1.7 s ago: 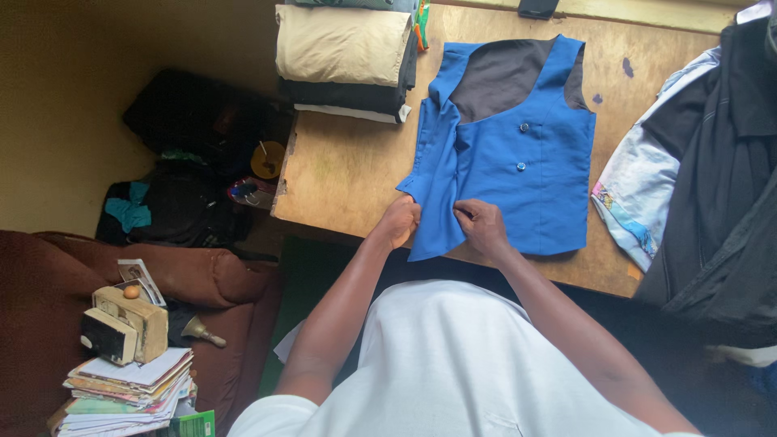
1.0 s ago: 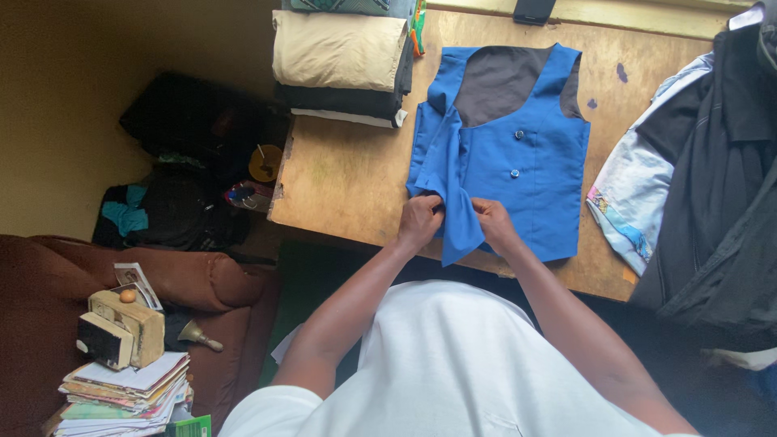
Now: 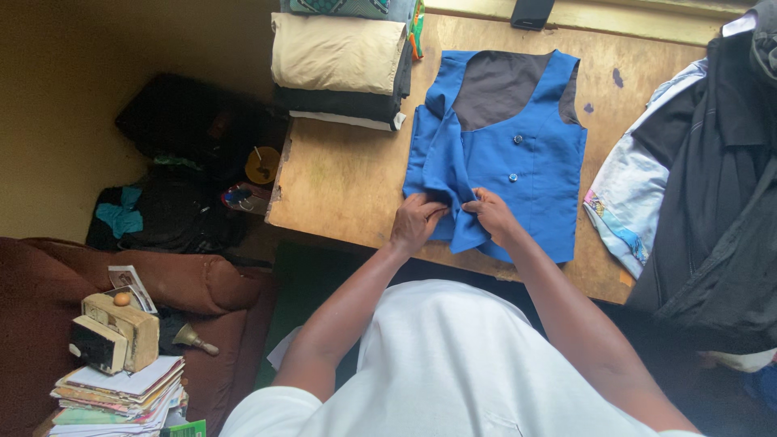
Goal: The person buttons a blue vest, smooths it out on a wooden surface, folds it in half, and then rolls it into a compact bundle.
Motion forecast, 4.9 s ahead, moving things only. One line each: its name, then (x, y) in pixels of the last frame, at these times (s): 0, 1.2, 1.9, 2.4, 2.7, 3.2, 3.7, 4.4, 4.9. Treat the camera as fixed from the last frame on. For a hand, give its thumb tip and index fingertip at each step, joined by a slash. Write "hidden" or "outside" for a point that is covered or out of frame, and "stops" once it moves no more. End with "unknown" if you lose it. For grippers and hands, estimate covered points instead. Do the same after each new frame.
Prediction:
left hand: (444, 213)/(443, 207) (449, 223)/(456, 217) (451, 223)/(447, 215) (443, 183)/(432, 180) (455, 177)/(428, 175) (485, 177)/(477, 159) (496, 171)/(487, 160) (511, 144)/(505, 154) (507, 148)/(502, 148)
right hand: (463, 206)/(460, 200) (463, 208)/(467, 198) (458, 204)/(464, 195) (485, 218)/(493, 207) (489, 220)/(494, 208) (517, 203)/(523, 194) (533, 191)/(536, 184) (514, 157)/(518, 155) (522, 152)/(524, 140)

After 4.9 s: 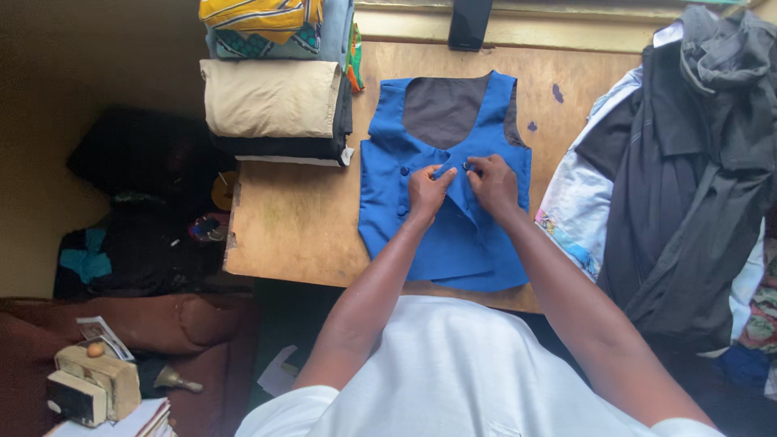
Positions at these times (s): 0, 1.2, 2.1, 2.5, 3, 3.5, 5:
left hand: (454, 169)/(450, 169) (458, 159)/(447, 161) (457, 167)/(451, 170) (453, 172)/(451, 164) (451, 170)/(448, 162) (448, 168)/(449, 163) (471, 171)/(467, 165)

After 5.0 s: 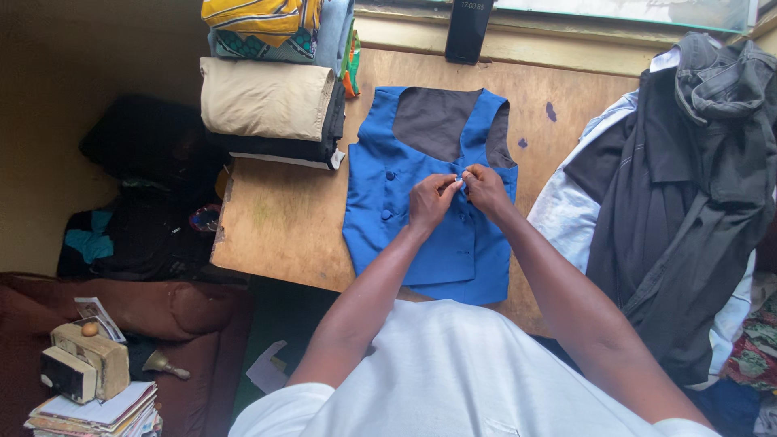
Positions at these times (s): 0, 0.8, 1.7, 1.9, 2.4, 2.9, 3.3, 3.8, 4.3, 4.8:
left hand: (458, 182)/(454, 176) (451, 178)/(449, 181) (436, 201)/(431, 200) (445, 210)/(439, 200) (448, 214)/(445, 205) (446, 215)/(445, 206) (444, 212)/(450, 212) (456, 219)/(456, 213) stops
right hand: (463, 171)/(459, 177) (460, 179)/(460, 175) (461, 224)/(460, 220) (458, 221)/(461, 210) (460, 219)/(462, 211) (455, 220)/(458, 213) (459, 214)/(458, 211) (463, 214)/(457, 213) stops

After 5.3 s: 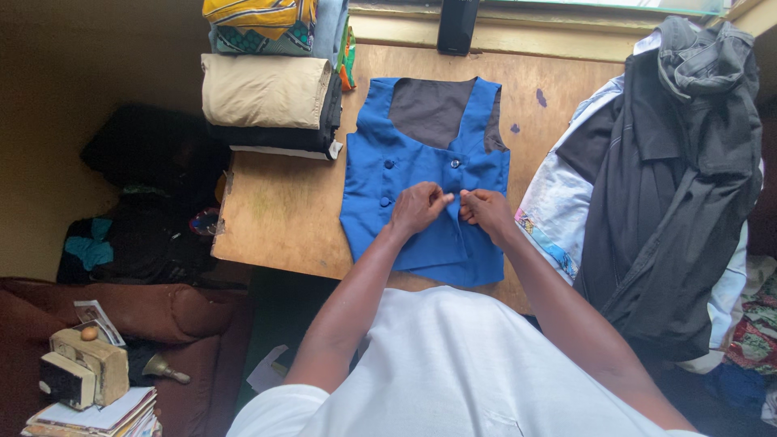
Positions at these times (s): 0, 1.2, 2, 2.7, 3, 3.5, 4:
blue vest: (426, 182) (433, 186) (434, 181) (424, 183) (425, 186) (439, 184) (442, 181)
left hand: (448, 196)/(438, 196) (407, 224)/(406, 217) (400, 200)/(401, 198) (404, 204)/(405, 193) (399, 190)/(404, 198) (403, 230)/(390, 205) (392, 220)/(379, 197)
right hand: (462, 195)/(461, 207) (483, 241)/(480, 227) (466, 247)/(460, 231) (465, 231)/(459, 196) (456, 252)/(463, 223) (498, 232)/(501, 214) (501, 232)/(499, 210)

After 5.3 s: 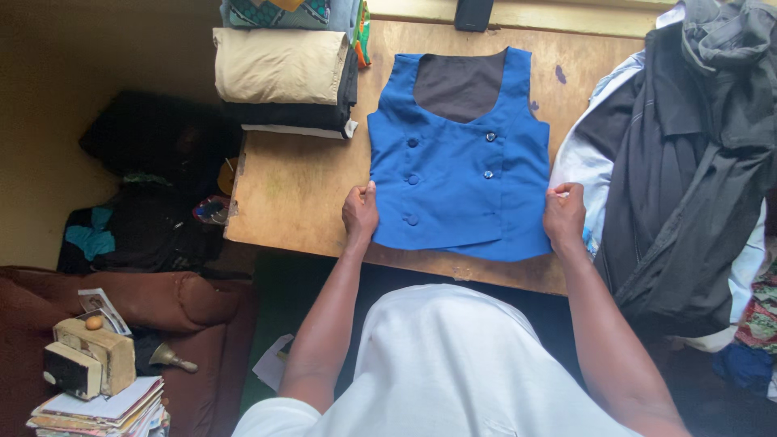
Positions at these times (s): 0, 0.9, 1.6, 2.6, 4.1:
blue vest: (459, 157) (454, 171) (454, 157) (456, 140) (456, 152)
left hand: (373, 182)/(368, 192) (402, 102)/(383, 92) (398, 62)/(396, 54) (434, 115)/(401, 76) (377, 195)/(365, 195)
right hand: (547, 191)/(553, 191) (520, 97)/(526, 95) (517, 63)/(518, 66) (484, 129)/(521, 96) (383, 159)/(390, 148)

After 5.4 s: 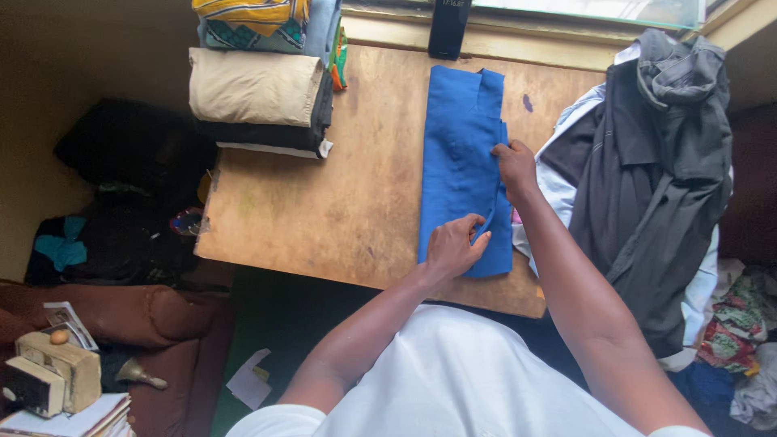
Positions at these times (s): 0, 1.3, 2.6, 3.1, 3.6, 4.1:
blue vest: (465, 171) (467, 170) (450, 173) (451, 168) stops
left hand: (488, 233)/(481, 219) (431, 214)/(421, 215) (426, 138)/(417, 118) (451, 146)/(440, 88) (453, 131)/(433, 84) (463, 143)/(447, 97)
right hand: (496, 149)/(493, 147) (496, 205)/(504, 194) (487, 117)/(489, 118) (459, 84)/(465, 95) (485, 78)/(488, 75) (478, 91)/(483, 79)

